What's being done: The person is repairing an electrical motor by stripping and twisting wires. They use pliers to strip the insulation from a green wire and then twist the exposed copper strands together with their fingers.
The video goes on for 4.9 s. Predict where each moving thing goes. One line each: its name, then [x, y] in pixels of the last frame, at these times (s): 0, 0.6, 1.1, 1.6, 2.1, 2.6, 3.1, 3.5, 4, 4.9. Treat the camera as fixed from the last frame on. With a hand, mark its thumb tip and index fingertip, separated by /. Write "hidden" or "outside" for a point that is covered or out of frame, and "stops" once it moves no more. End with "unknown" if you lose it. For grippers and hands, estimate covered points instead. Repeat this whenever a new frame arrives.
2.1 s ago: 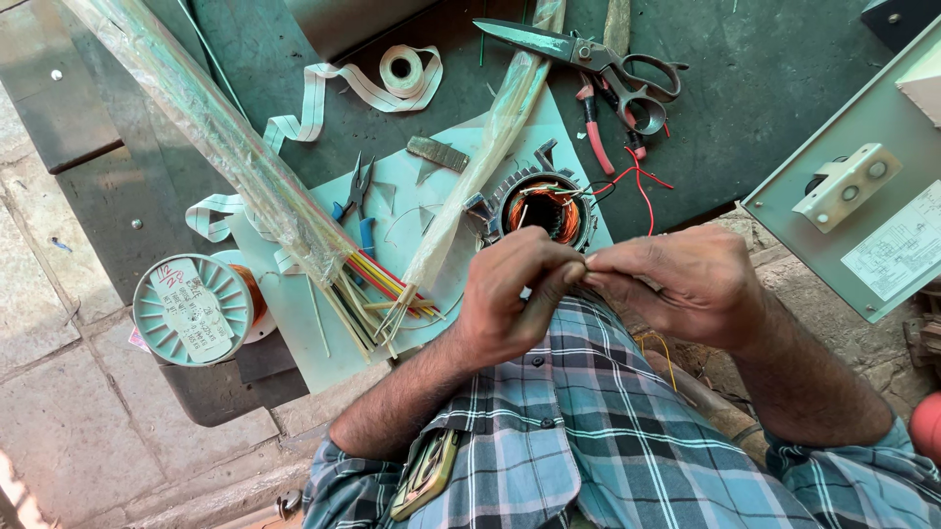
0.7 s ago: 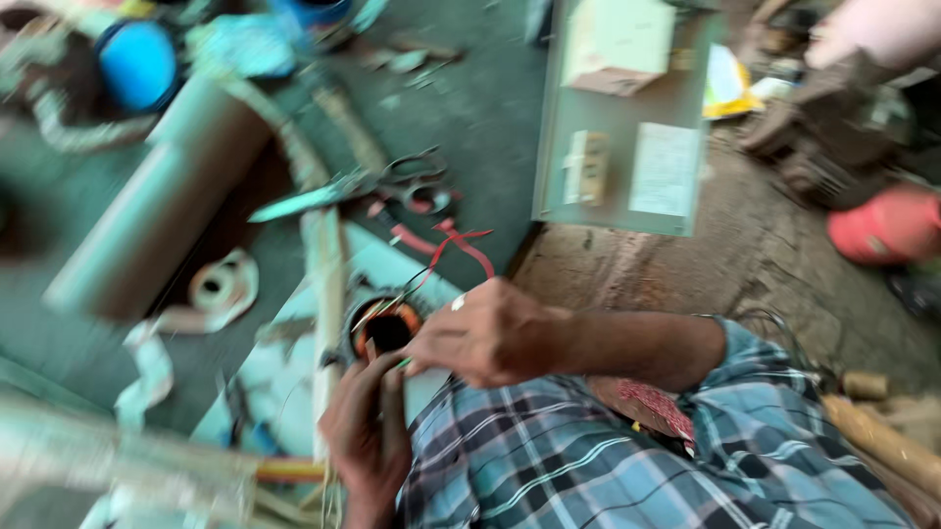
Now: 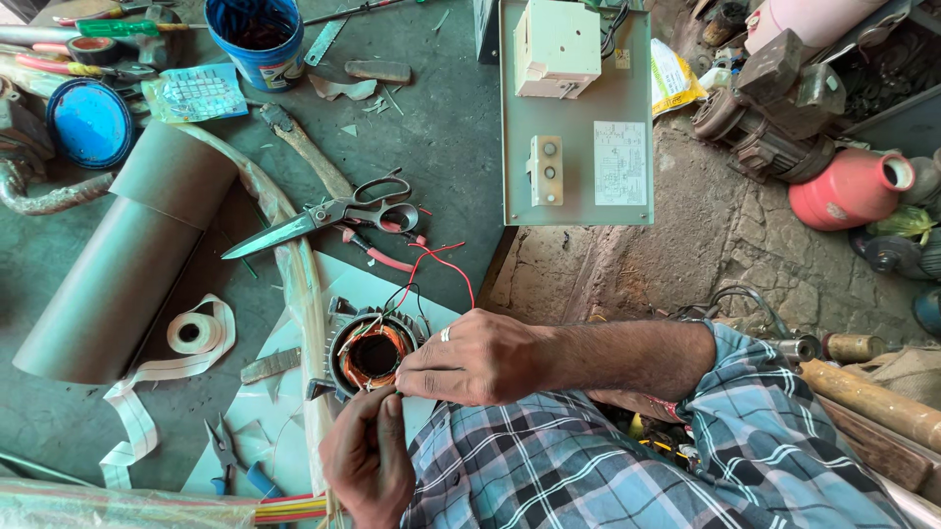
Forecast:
green insulated lead wire: [394, 388] [404, 395] [404, 399] [391, 400] [404, 384] [416, 368] [407, 381] [409, 375] [432, 376] [429, 424]
left hand: [389, 395]/[393, 389] [400, 399]/[393, 392] [401, 401]/[401, 398] [382, 408]/[394, 414] [396, 408]/[402, 405] [418, 403]/[412, 381] [387, 396]/[377, 390] [364, 418]/[328, 401] [425, 399]/[405, 378] [422, 409]/[414, 402]
right hand: [426, 386]/[406, 380] [419, 399]/[415, 384] [418, 410]/[411, 394] [421, 406]/[406, 395] [427, 405]/[412, 397] [447, 391]/[445, 386] [436, 347]/[435, 346] [451, 342]/[448, 337] [438, 368]/[428, 345] [419, 436]/[424, 408]

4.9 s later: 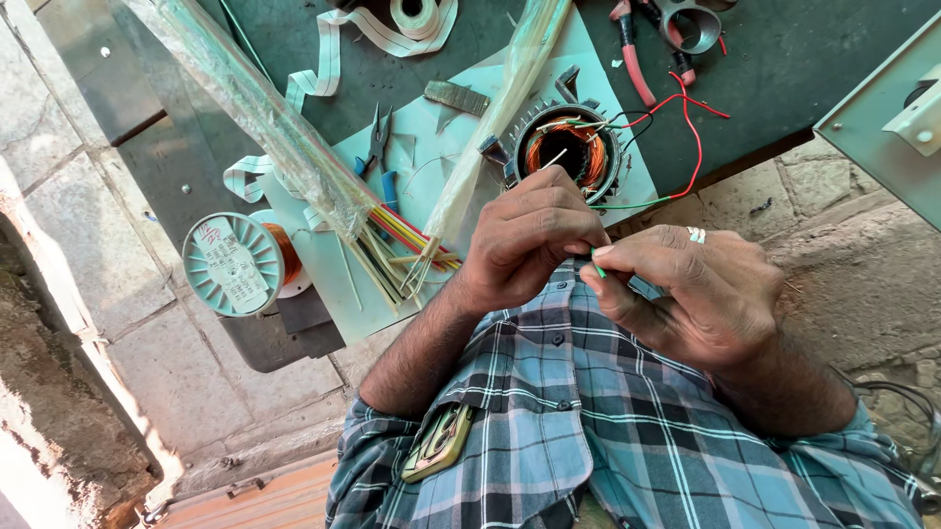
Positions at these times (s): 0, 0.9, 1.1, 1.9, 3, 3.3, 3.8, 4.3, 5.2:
green insulated lead wire: [597, 267] [613, 253] [608, 252] [601, 241] [594, 242] [595, 248] [588, 236] [580, 223] [579, 234]
left hand: [592, 246]/[596, 234] [598, 265]/[596, 242] [598, 266]/[596, 242] [584, 256]/[585, 226] [576, 259]/[573, 238] [586, 260]/[577, 247] [575, 244]/[576, 234] [564, 223]/[565, 214] [570, 239]/[563, 221]
right hand: [583, 271]/[614, 250] [624, 259]/[633, 239] [620, 252]/[620, 238] [633, 218]/[617, 222] [610, 241]/[616, 226] [637, 247]/[612, 238] [620, 230]/[589, 219] [593, 237]/[600, 205] [589, 239]/[598, 220]

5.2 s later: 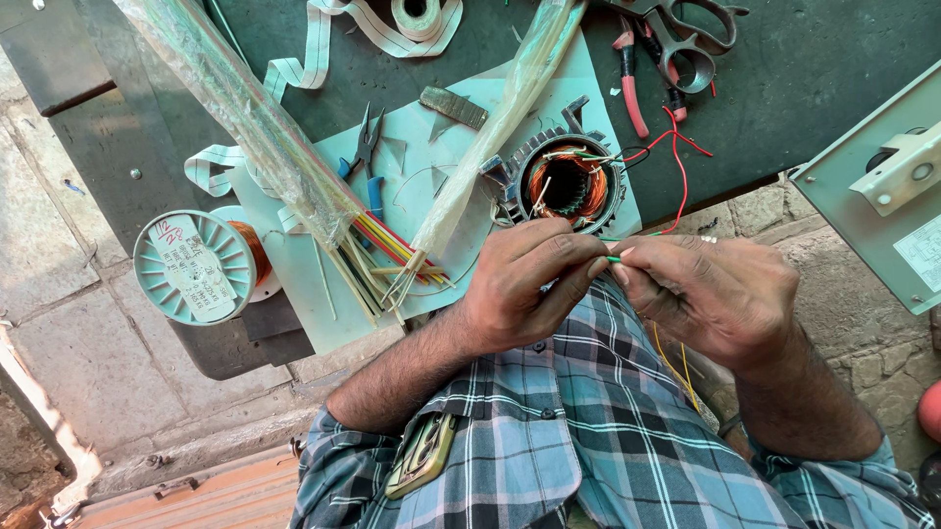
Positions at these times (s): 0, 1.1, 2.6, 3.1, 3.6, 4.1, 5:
left hand: [601, 264]/[600, 247] [567, 258]/[583, 239] [595, 269]/[599, 255] [597, 279]/[600, 259] stops
right hand: [619, 265]/[633, 248] [641, 249]/[646, 240] [635, 269]/[628, 255] [629, 275]/[639, 250] [650, 277]/[624, 247] [614, 275]/[627, 254] [603, 300]/[620, 255]

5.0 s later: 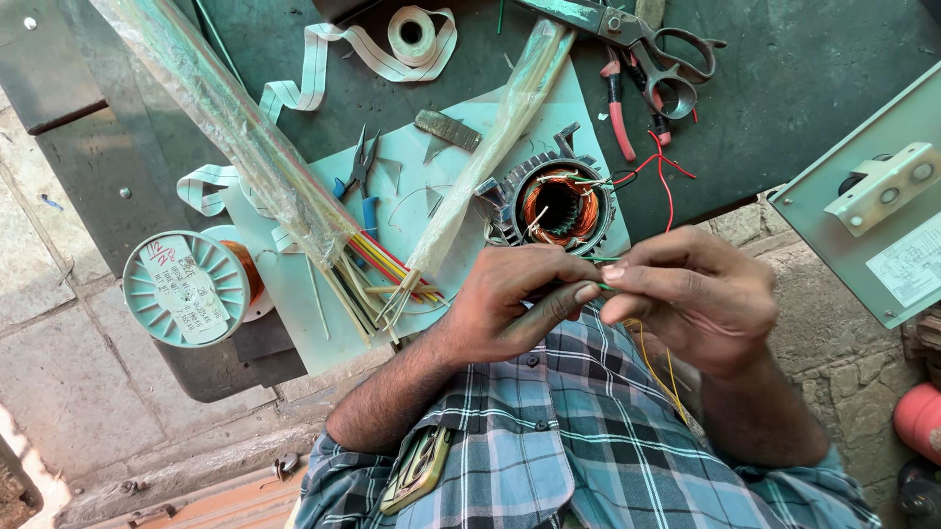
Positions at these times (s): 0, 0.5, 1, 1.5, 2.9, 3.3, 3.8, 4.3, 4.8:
green insulated lead wire: [604, 287] [614, 296] [605, 298] [606, 256] [606, 271] [597, 275] [585, 280] [596, 301] [593, 309]
left hand: [591, 293]/[596, 279] [595, 306]/[607, 281] [586, 307]/[598, 286] [584, 265]/[590, 246] [590, 273]/[594, 260] [593, 274]/[594, 260] [570, 268]/[577, 270] [574, 282]/[584, 281] [577, 286]/[587, 291]
right hand: [598, 315]/[614, 271] [602, 315]/[633, 283] [582, 320]/[621, 298] [598, 279]/[625, 230] [616, 269]/[628, 255] [610, 285]/[613, 260] [596, 281]/[585, 257] [593, 298]/[587, 292] [594, 307]/[590, 301]

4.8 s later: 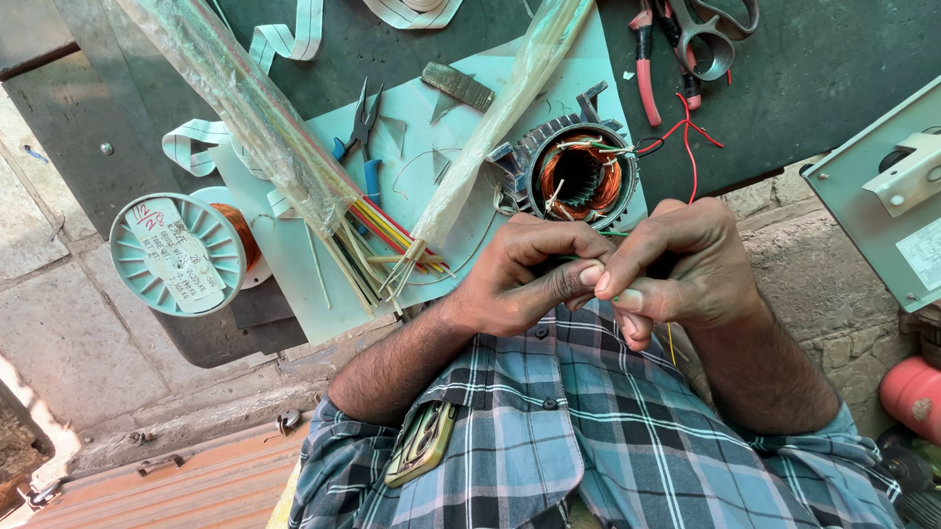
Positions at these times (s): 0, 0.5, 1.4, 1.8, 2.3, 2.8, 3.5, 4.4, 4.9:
green insulated lead wire: [617, 295] [608, 290] [611, 238] [600, 231] [632, 233] [669, 235] [688, 233] [699, 257] [658, 236]
left hand: [602, 271]/[611, 275] [597, 266]/[614, 264] [600, 252]/[602, 230] [604, 266]/[605, 249] [603, 266]/[614, 222] [620, 234]/[636, 223] [581, 242]/[593, 181] [644, 278]/[680, 246] [632, 265]/[651, 250]
right hand: [617, 293]/[614, 287] [616, 271]/[610, 272] [641, 255]/[636, 227] [621, 252]/[633, 233] [632, 240]/[633, 224] [703, 226]/[724, 223] [766, 235]/[783, 241] [693, 257]/[719, 247] [706, 279]/[718, 263]

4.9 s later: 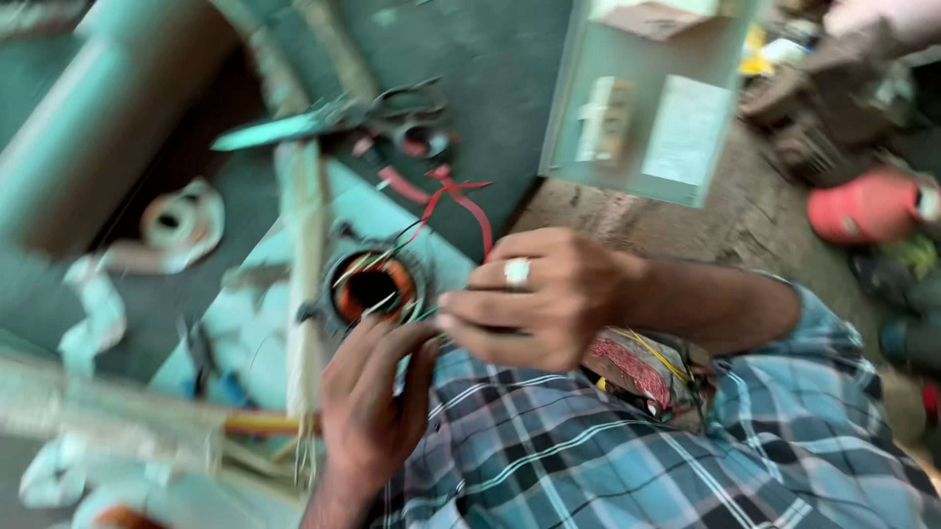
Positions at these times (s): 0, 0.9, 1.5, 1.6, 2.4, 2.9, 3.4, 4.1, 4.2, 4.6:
green insulated lead wire: [423, 316] [455, 330] [446, 324] [444, 322] [452, 331] [450, 331] [447, 330] [433, 323] [433, 323] hidden
right hand: [474, 325]/[466, 313] [473, 349]/[467, 319] [479, 345]/[463, 334] [480, 348]/[460, 333] [471, 338]/[465, 315] [470, 354]/[458, 337] [463, 338]/[459, 316] [470, 340]/[451, 328] [465, 344]/[446, 327] [453, 339]/[436, 315]

